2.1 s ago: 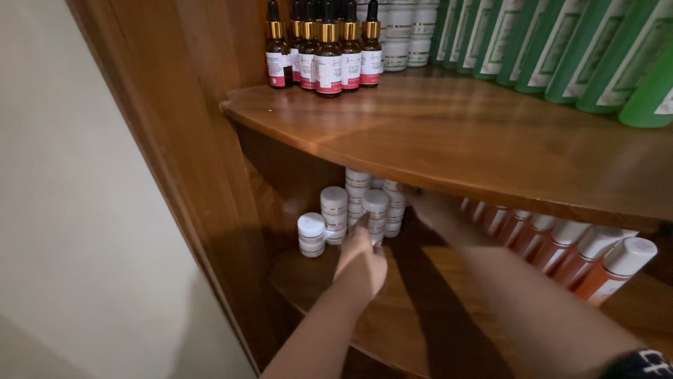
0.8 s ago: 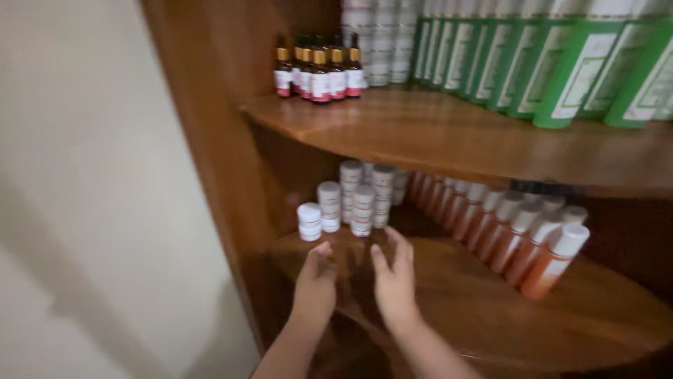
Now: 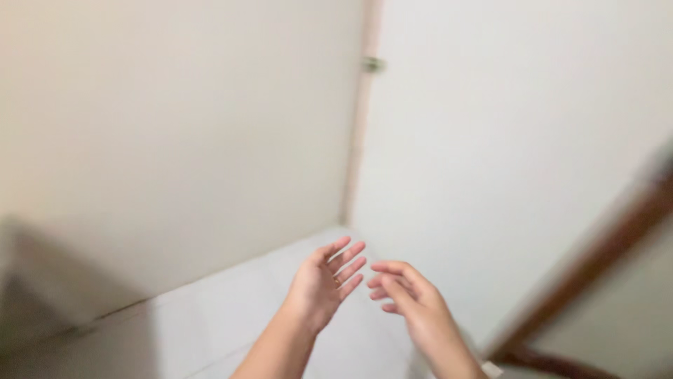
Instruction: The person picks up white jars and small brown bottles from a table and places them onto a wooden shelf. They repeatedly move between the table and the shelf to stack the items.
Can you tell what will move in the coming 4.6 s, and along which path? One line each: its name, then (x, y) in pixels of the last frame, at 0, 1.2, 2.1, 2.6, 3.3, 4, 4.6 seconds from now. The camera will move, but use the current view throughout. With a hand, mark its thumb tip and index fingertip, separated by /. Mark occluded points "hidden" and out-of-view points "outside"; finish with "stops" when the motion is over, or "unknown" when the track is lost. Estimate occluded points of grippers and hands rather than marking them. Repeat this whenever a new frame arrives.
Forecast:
left hand: (330, 246)/(348, 238) outside outside outside outside outside outside
right hand: (390, 277)/(376, 271) outside outside outside outside outside outside

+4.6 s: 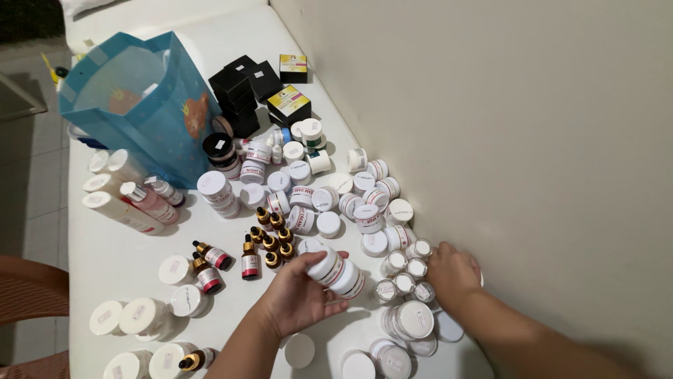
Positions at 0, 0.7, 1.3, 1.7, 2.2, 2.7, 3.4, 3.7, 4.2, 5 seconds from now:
stack of three white jars: hidden (418, 284) outside hidden hidden hidden hidden hidden hidden hidden
white jar with red label: (326, 267) (314, 292) outside hidden hidden hidden hidden hidden hidden hidden
white jar with red label: (347, 281) (343, 298) outside hidden hidden hidden hidden hidden hidden hidden
left hand: (320, 250)/(349, 255) (306, 267)/(338, 271) outside unknown
right hand: (447, 281)/(445, 269) (431, 300)/(435, 269) outside unknown

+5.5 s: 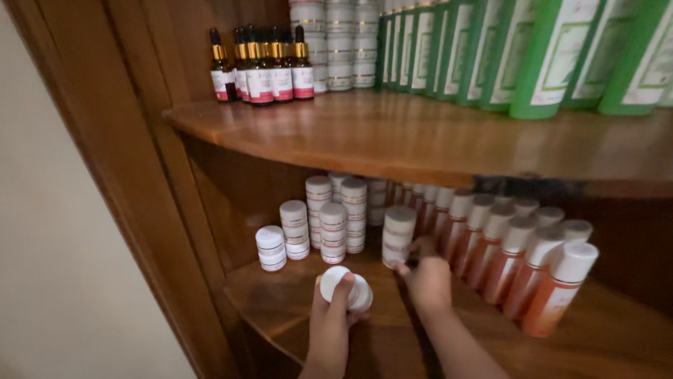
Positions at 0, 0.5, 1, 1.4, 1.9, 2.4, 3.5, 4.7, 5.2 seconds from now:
stack of three white jars: (397, 237) (382, 222) (382, 215) (379, 214) (378, 215) (377, 215) hidden hidden hidden
white jar with red label: (338, 284) (339, 276) (346, 270) (345, 268) (343, 270) (344, 268) (338, 271) (312, 244) (331, 205)
white jar with red label: (359, 295) (359, 289) (365, 281) (364, 281) (362, 282) (364, 281) (358, 282) (380, 261) (384, 257)
left hand: (345, 277)/(345, 275) (347, 268)/(349, 267) (354, 263)/(353, 260) (353, 263)/(354, 259) (350, 263)/(352, 262) (352, 263)/(354, 261) (347, 263)/(348, 260) (326, 244)/(324, 242) (346, 213)/(319, 192)
right hand: (392, 263)/(413, 249) (381, 246)/(397, 232) (377, 232)/(395, 212) (380, 232)/(383, 209) (380, 241)/(384, 233) (380, 240)/(381, 227) (400, 236)/(393, 229) (370, 271)/(384, 246) (374, 262)/(385, 245)

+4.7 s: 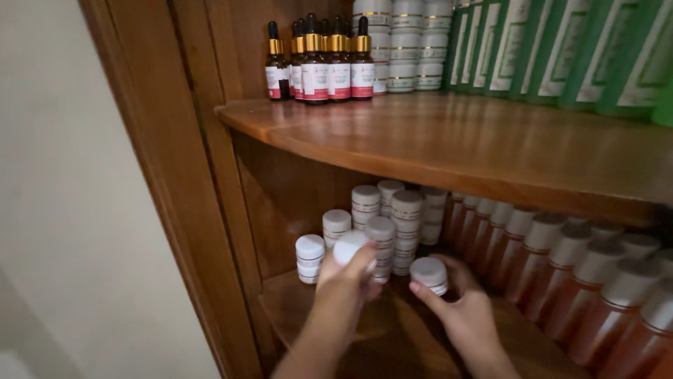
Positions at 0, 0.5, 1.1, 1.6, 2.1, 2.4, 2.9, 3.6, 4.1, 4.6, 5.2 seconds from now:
white jar with red label: (352, 249) (375, 208) stops
white jar with red label: (428, 276) (433, 271) (426, 267) (416, 272) (398, 275) (397, 273) (369, 251) (356, 172) (361, 171) (368, 189) (368, 189)
left hand: (369, 251)/(365, 247) (391, 217)/(362, 192) (383, 214)/(359, 197) (416, 281)/(398, 248) (397, 290)/(388, 258) (390, 277)/(387, 257) (374, 262)/(352, 241) (365, 177)/(343, 162) (368, 177)/(346, 160) (339, 269)/(315, 259) outside
right hand: (416, 286)/(433, 259) (421, 276)/(433, 258) (417, 274)/(432, 257) (413, 283)/(420, 249) (404, 297)/(407, 258) (408, 294)/(408, 257) (415, 272)/(418, 243) (435, 259)/(433, 248) (437, 258)/(431, 246) (434, 275)/(422, 260) outside

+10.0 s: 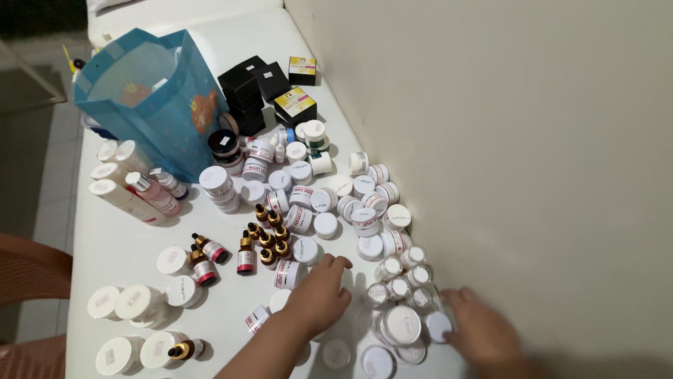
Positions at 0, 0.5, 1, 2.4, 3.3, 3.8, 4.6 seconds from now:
handful of white cream jars: (365, 221) (372, 232) (372, 240) (261, 257) (299, 281) (359, 301) outside
pair of white cream jars: hidden hidden hidden (353, 246) (338, 257) (397, 249) (222, 319)
left hand: (344, 292)/(348, 266) (363, 272)/(389, 252) (365, 295)/(380, 273) (279, 253)/(289, 247) (302, 291)/(302, 260) (369, 324)/(344, 288) outside
right hand: (443, 329)/(441, 288) (423, 245)/(416, 232) (397, 278)/(402, 256) (351, 248)/(348, 241) (351, 291)/(339, 267) (378, 286)/(390, 247) (208, 356)/(224, 329)

